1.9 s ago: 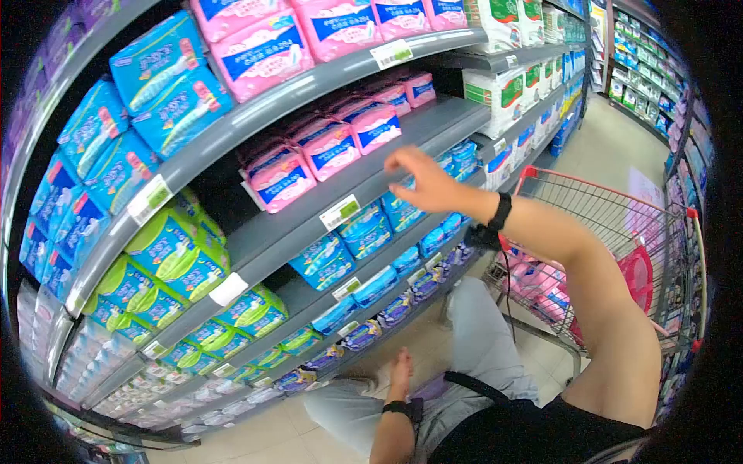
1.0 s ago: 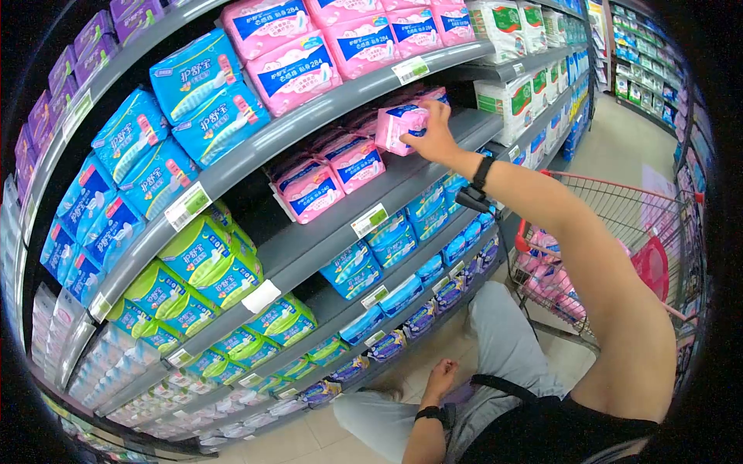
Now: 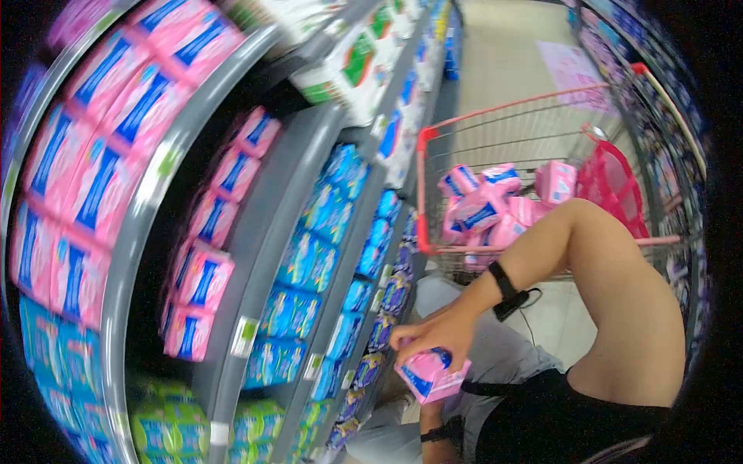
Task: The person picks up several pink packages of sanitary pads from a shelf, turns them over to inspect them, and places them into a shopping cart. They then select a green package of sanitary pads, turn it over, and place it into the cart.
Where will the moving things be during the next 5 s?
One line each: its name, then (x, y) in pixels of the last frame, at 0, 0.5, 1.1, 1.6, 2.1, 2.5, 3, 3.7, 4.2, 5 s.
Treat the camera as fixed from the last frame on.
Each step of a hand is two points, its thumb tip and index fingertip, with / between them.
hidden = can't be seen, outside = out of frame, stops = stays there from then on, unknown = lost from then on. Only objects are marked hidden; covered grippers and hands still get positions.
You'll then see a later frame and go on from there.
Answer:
pink sanitary pad package: (432, 374) (407, 359) (430, 365) (420, 351) (423, 365) (426, 371) (420, 356) (455, 359) (452, 346) (449, 346)
left hand: (426, 378)/(429, 361) (414, 369)/(399, 356) (441, 372)/(397, 363) (442, 382)/(377, 365) (429, 388)/(373, 374) (386, 395)/(395, 365) (411, 382)/(394, 372) (401, 383)/(408, 368) (430, 397)/(395, 365) (447, 375)/(383, 375)
right hand: (454, 374)/(404, 366) (442, 360)/(384, 339) (428, 369)/(396, 339) (438, 366)/(381, 330) (446, 372)/(382, 342) (444, 369)/(387, 352) (408, 350)/(397, 345) (464, 363)/(386, 353) (452, 366)/(381, 350) (446, 364)/(381, 351)

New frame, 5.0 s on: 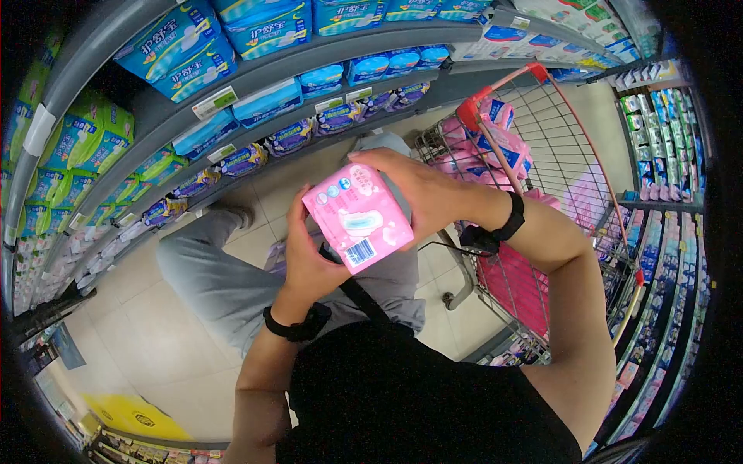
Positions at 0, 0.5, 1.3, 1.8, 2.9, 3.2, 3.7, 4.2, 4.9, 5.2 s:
pink sanitary pad package: (358, 217) (344, 220) (342, 211) (319, 223) (542, 178) stops
pink sanitary pad package: outside outside outside outside outside outside outside outside outside (422, 39)
left hand: (371, 253)/(305, 186) (370, 253)/(306, 187) (367, 249)/(306, 188) (333, 250)/(305, 199) (237, 227)/(242, 239) (255, 230)/(260, 242) (284, 229)/(281, 238) (277, 237)/(275, 242) (290, 238)/(288, 246) (289, 238)/(290, 242)
right hand: (392, 243)/(355, 154) (389, 243)/(357, 159) (394, 245)/(365, 215) (381, 193)/(367, 152) (390, 196)/(378, 167) (391, 189)/(383, 164) outside unknown

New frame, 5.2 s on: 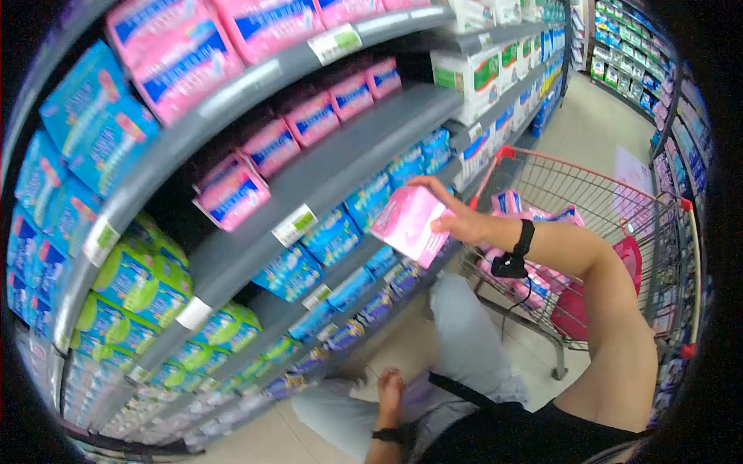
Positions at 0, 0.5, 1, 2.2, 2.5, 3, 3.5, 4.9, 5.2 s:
pink sanitary pad package: (413, 224) (412, 344) (423, 348) (438, 357) (439, 360) (444, 363) (419, 368) (389, 355) (383, 327)
left hand: (397, 371)/(399, 373) (405, 360)/(426, 326) (436, 356)/(388, 344) (463, 358)/(387, 338) (460, 365)/(394, 337) (456, 360)/(407, 340) (418, 353)/(384, 340) (436, 351)/(381, 318) (375, 335)/(360, 307)
right hand: (430, 230)/(412, 182) (444, 344)/(410, 300) (441, 333)/(419, 316) (447, 362)/(409, 315) (447, 364)/(412, 318) (449, 366)/(416, 328) (449, 361)/(408, 315) (446, 336)/(423, 300) (448, 326)/(430, 301)

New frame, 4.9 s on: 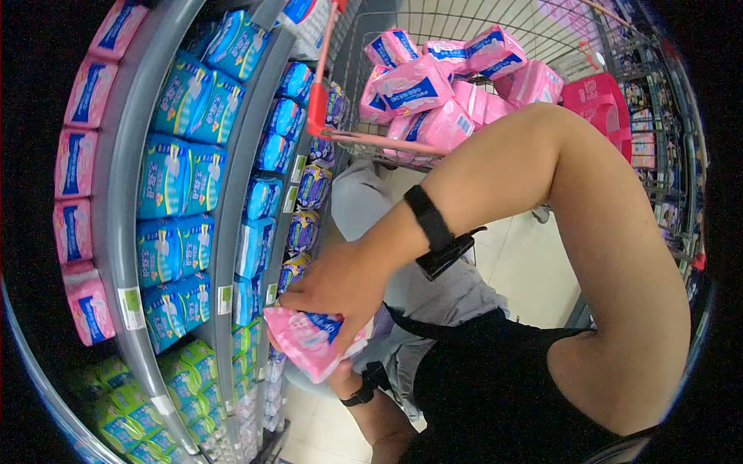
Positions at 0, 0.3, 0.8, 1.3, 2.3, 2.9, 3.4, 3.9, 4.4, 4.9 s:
pink sanitary pad package: (316, 339) (282, 331) (269, 175) (505, 81) hidden hidden hidden hidden hidden hidden
pink sanitary pad package: (89, 307) (89, 307) (89, 307) (89, 307) (89, 307) (90, 311) (99, 321) (193, 264) (368, 338) (312, 351)
left hand: (346, 354)/(273, 326) (274, 360)/(249, 317) (310, 319)/(302, 186) (267, 371)/(298, 338) (324, 449)/(331, 424) (366, 441)/(363, 425) (387, 396)/(383, 402) (383, 388)/(374, 389) (377, 350)/(313, 370) (316, 366)/(311, 318)
right hand: (342, 350)/(296, 302) (335, 348)/(312, 286) (408, 311)/(388, 277) (406, 309)/(387, 284) (225, 347)/(213, 343) (111, 348)/(76, 332) (98, 347)/(75, 339) (156, 318)/(123, 251) (315, 313)/(324, 324) (375, 386)/(281, 343)

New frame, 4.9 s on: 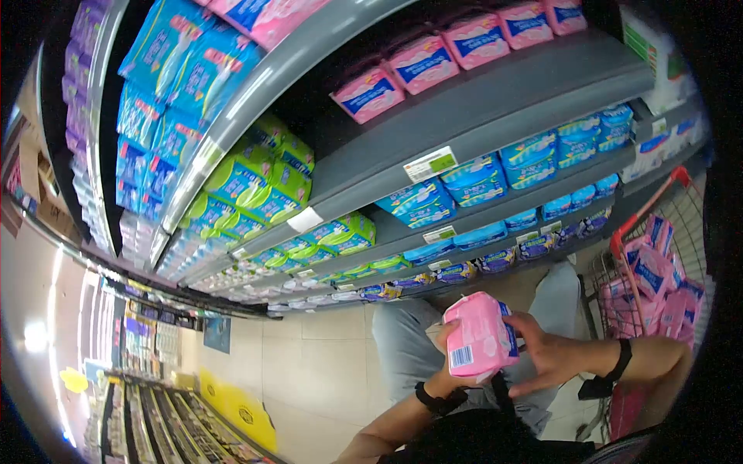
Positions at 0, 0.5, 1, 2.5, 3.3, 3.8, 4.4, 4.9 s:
pink sanitary pad package: (479, 336) (501, 340) (508, 341) (510, 340) (517, 327) (521, 323) (509, 327) (531, 305)
left hand: (468, 347)/(488, 318) (500, 389)/(476, 320) (508, 379)/(476, 316) (513, 383)/(476, 322) (512, 345)/(482, 295) (505, 339)/(494, 302) (477, 321)/(485, 316) (469, 348)/(470, 346)
right hand: (510, 397)/(508, 316) (514, 385)/(514, 302) (538, 332)/(527, 284) (531, 302)/(508, 321) (532, 309)/(540, 293) (520, 324)/(528, 293) (516, 332)/(521, 287) (535, 300)/(534, 256)

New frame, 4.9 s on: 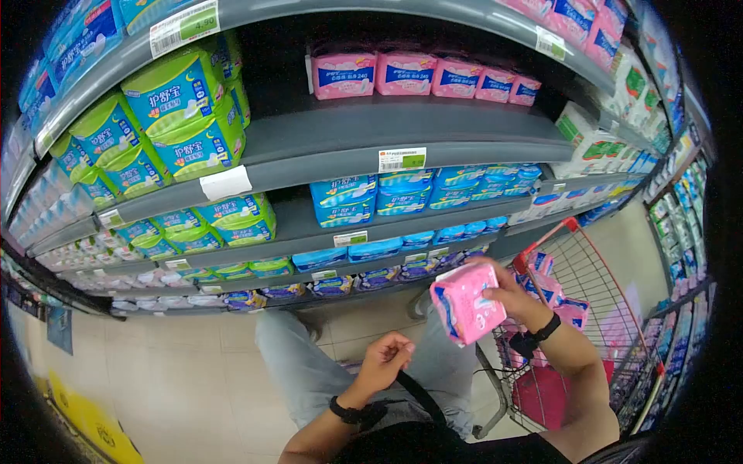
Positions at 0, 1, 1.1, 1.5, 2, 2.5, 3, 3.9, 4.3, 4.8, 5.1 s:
pink sanitary pad package: (469, 303) (574, 301) (565, 296) (566, 280) (546, 279) (546, 279) hidden hidden hidden hidden hidden
pink sanitary pad package: (525, 90) (525, 90) (525, 90) (525, 90) (525, 90) (525, 90) (525, 90) (523, 91) (524, 101) (543, 96) (535, 203)
left hand: (411, 349)/(410, 347) (341, 329)/(340, 329) (339, 329)/(339, 328) (336, 326)/(339, 326) (329, 327)/(338, 326) (327, 325)/(335, 323) (348, 330)/(349, 330) (397, 354)/(387, 357) (393, 348)/(388, 351) (401, 350)/(392, 354) (398, 356)/(392, 360)
right hand: (484, 293)/(472, 260) (577, 300)/(588, 278) (570, 299)/(577, 275) (578, 279)/(582, 251) (600, 233)/(610, 232) (569, 135)/(584, 149) (558, 115)/(570, 124) (515, 106)/(517, 72) (514, 93)/(524, 77) (541, 104)/(564, 74) (540, 247)/(562, 172)

